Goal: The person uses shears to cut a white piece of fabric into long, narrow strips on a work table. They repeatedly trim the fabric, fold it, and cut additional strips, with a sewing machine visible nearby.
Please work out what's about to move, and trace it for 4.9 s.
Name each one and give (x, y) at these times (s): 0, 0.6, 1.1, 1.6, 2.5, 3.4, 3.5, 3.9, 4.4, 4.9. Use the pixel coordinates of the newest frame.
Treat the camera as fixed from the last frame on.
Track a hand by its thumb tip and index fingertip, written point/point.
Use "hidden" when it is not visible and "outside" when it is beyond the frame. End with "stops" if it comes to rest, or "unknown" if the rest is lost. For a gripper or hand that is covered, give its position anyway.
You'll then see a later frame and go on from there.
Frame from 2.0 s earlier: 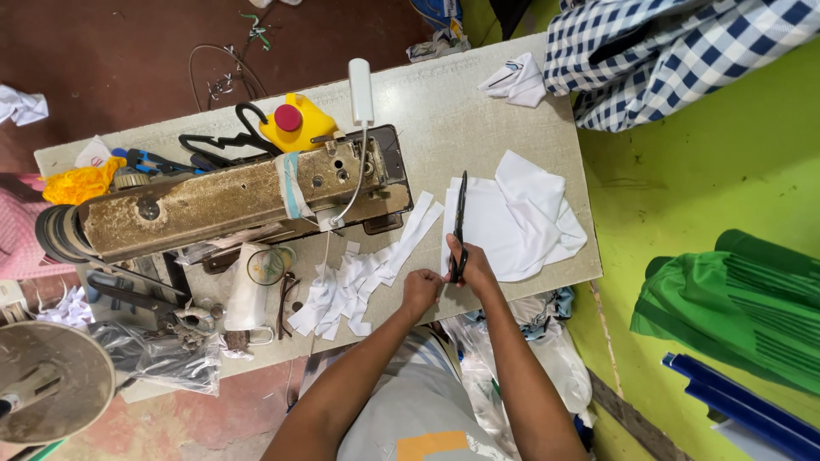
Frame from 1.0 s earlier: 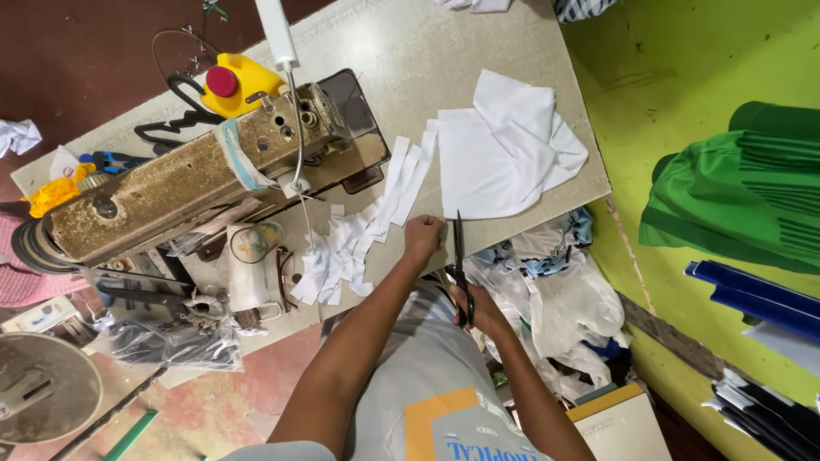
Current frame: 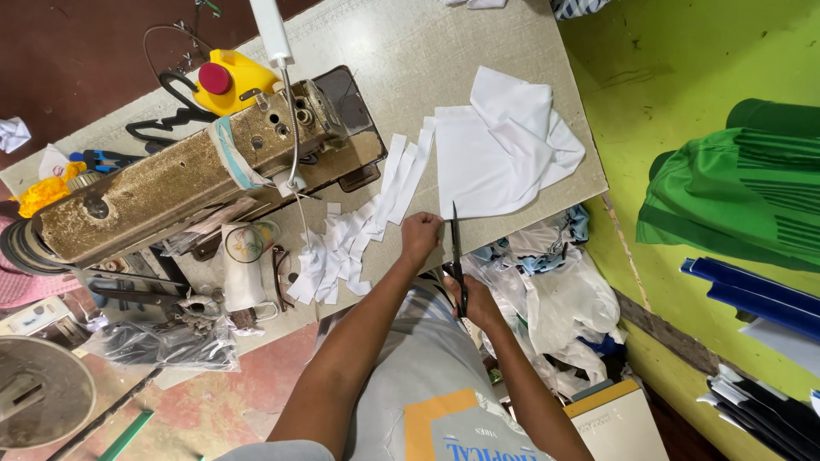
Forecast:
black tailor's shears: (457, 264) (452, 245) (445, 239) (435, 226) (420, 185) (397, 155) (394, 151) (382, 134) (383, 149) (441, 248)
bunch of white fabric strips: (400, 179) (400, 179) (400, 179) (400, 179) (400, 179) (400, 179) (400, 179) (400, 179) (400, 179) (423, 167)
left hand: (440, 220)/(441, 224) (440, 218)/(442, 224) (441, 219)/(441, 224) (440, 219)/(441, 224) (439, 219)/(441, 224) (438, 219)/(440, 225) (437, 219)/(440, 224) (436, 219)/(439, 223) (416, 215)/(418, 221) (422, 203)/(424, 186)
right hand: (443, 277)/(452, 296) (439, 261)/(450, 279) (438, 254)/(447, 274) (437, 242)/(447, 264) (434, 207)/(445, 233) (431, 187)/(442, 217) (429, 186)/(441, 217) (424, 170)/(439, 202) (439, 178)/(440, 210) (471, 255)/(468, 279)

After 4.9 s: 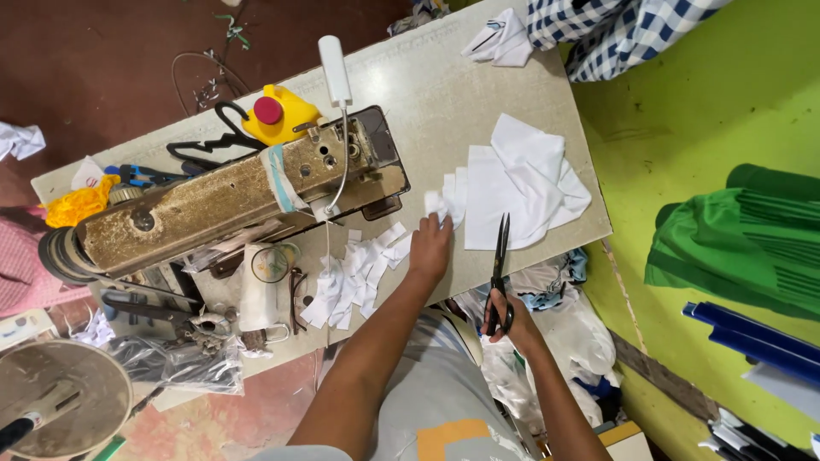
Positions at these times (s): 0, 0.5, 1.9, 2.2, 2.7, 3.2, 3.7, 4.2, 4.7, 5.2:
black tailor's shears: (497, 278) (496, 301) (558, 220) (567, 181) (558, 158) (553, 152) stops
large white fabric piece: (523, 183) (523, 183) (489, 201) (481, 199) (470, 205) (458, 204) (477, 203) (473, 198) (481, 196) (484, 197)
bunch of white fabric strips: (443, 202) (358, 264) (335, 278) stops
left hand: (444, 236)/(447, 220) (365, 296)/(368, 270) (449, 224)/(451, 194) (441, 229)/(444, 199) (411, 192)/(409, 177) (421, 197)/(426, 192) (419, 193)/(423, 190) (415, 190)/(418, 174) (403, 198)/(408, 177) (406, 190)/(418, 177)
right hand: (491, 287)/(487, 311) (484, 312)/(483, 333) (531, 241)/(539, 257) (546, 219)/(560, 217) (553, 192)/(572, 180) (477, 159)/(478, 150) (555, 158)/(554, 157) (493, 184)/(488, 179) (441, 179)/(433, 170) (438, 185)/(435, 181)

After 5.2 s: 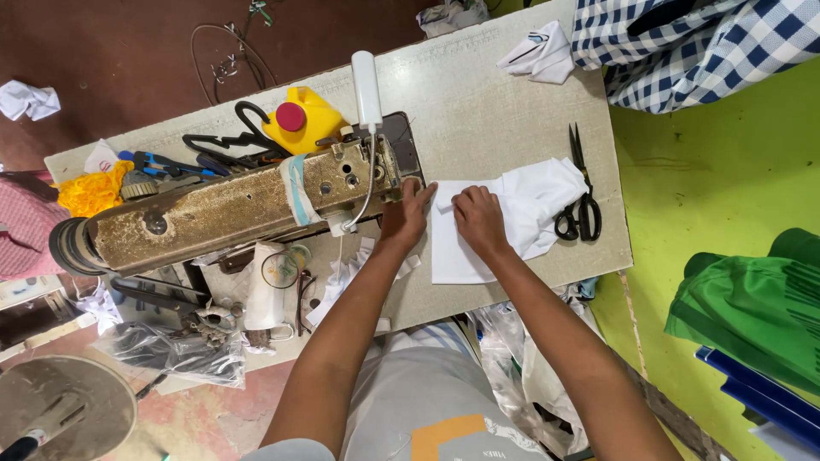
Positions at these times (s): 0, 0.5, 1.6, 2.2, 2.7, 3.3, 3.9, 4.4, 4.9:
large white fabric piece: (502, 220) (501, 219) (498, 219) (503, 218) (500, 211) (654, 383) (665, 384) (782, 381) (555, 282)
left hand: (422, 202)/(435, 189) (415, 207)/(433, 193) (413, 201)/(431, 189) (439, 205)/(441, 188) (459, 250)/(462, 249) outside outside/(660, 339) (598, 42)/(500, 118) (374, 272)/(379, 285)
right hand: (457, 207)/(454, 204) (448, 200)/(447, 196) (444, 199)/(445, 195) (456, 200)/(455, 192) (492, 251)/(494, 240) (626, 316)/(646, 335) (776, 443)/(778, 431) outside (622, 410)/(628, 401)

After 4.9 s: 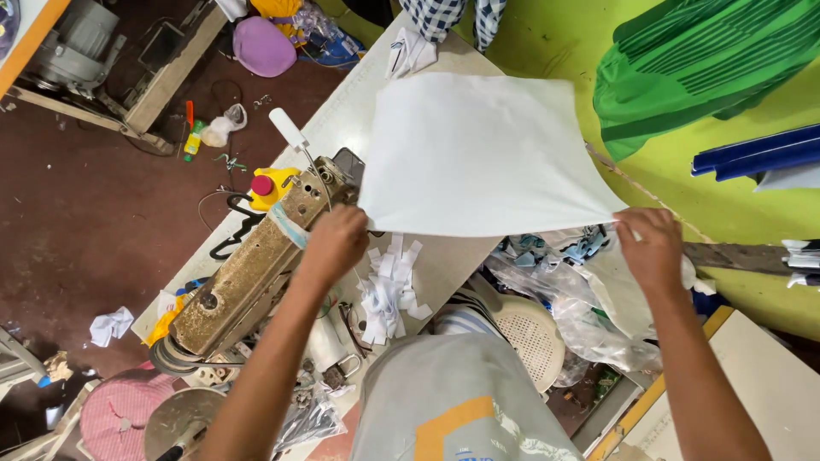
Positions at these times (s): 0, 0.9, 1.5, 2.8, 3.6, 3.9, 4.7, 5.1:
large white fabric piece: (480, 156) (481, 193) (477, 160) (476, 166) (478, 173) (483, 172) (464, 98) (451, 126)
left hand: (353, 226)/(363, 235) (389, 268)/(388, 275) (383, 169)/(388, 172) (395, 222)/(382, 229) (482, 205)/(490, 214) (441, 205)/(441, 213) (401, 182)/(396, 176) (427, 193)/(432, 201)
right hand: (616, 225)/(614, 215) (612, 220)/(610, 214) (589, 125)/(593, 123) (546, 189)/(529, 204) (579, 191)/(581, 201) (583, 194)/(587, 197) (579, 45)/(577, 36) (560, 105)/(563, 88)

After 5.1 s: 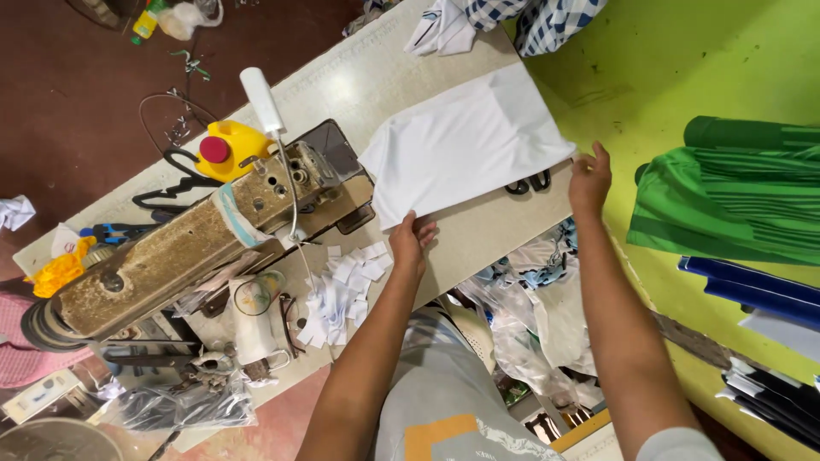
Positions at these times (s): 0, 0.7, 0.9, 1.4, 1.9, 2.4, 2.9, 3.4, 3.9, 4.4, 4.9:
black tailor's shears: (528, 183) (525, 191) (527, 211) (527, 249) (561, 327) (560, 167) (557, 169) (549, 173) (543, 178) (448, 316) (414, 306)
large white fabric piece: (464, 145) (462, 149) (469, 158) (476, 183) (474, 190) (481, 188) (494, 183) (493, 182) (484, 180) stops
left hand: (414, 210)/(417, 218) (412, 214)/(424, 220) (410, 214)/(420, 220) (402, 224)/(404, 233) (395, 228)/(399, 230) (415, 233)/(417, 237) (407, 161)/(403, 143) (405, 151)/(408, 135) (383, 171)/(385, 154) (391, 268)/(391, 240) (384, 254)/(387, 256)
right hand: (585, 159)/(596, 142) (520, 190)/(545, 175) (517, 217)/(545, 201) (524, 249)/(549, 219) (540, 348)/(563, 332) (555, 202)/(576, 177) (552, 203)/(579, 177) (542, 211)/(570, 185) (525, 218)/(555, 194) (466, 346)/(454, 325) (418, 321)/(415, 333)

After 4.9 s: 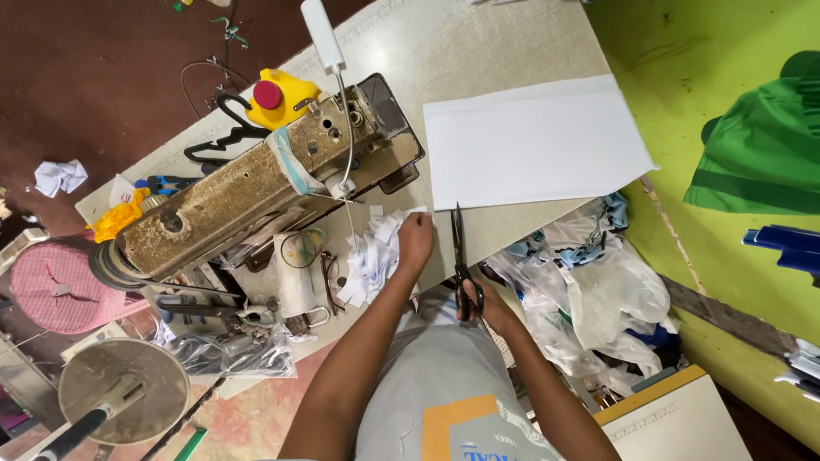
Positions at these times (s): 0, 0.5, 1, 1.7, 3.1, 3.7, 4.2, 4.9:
black tailor's shears: (460, 262) (452, 252) (451, 251) (448, 234) (444, 213) (439, 196) (438, 178) (435, 163)
right hand: (461, 280)/(456, 293) (442, 269)/(450, 284) (437, 268)/(447, 282) (432, 254)/(446, 271) (431, 229)/(442, 249) (425, 211)/(438, 233) (422, 193)/(438, 215) (420, 174)/(436, 199)

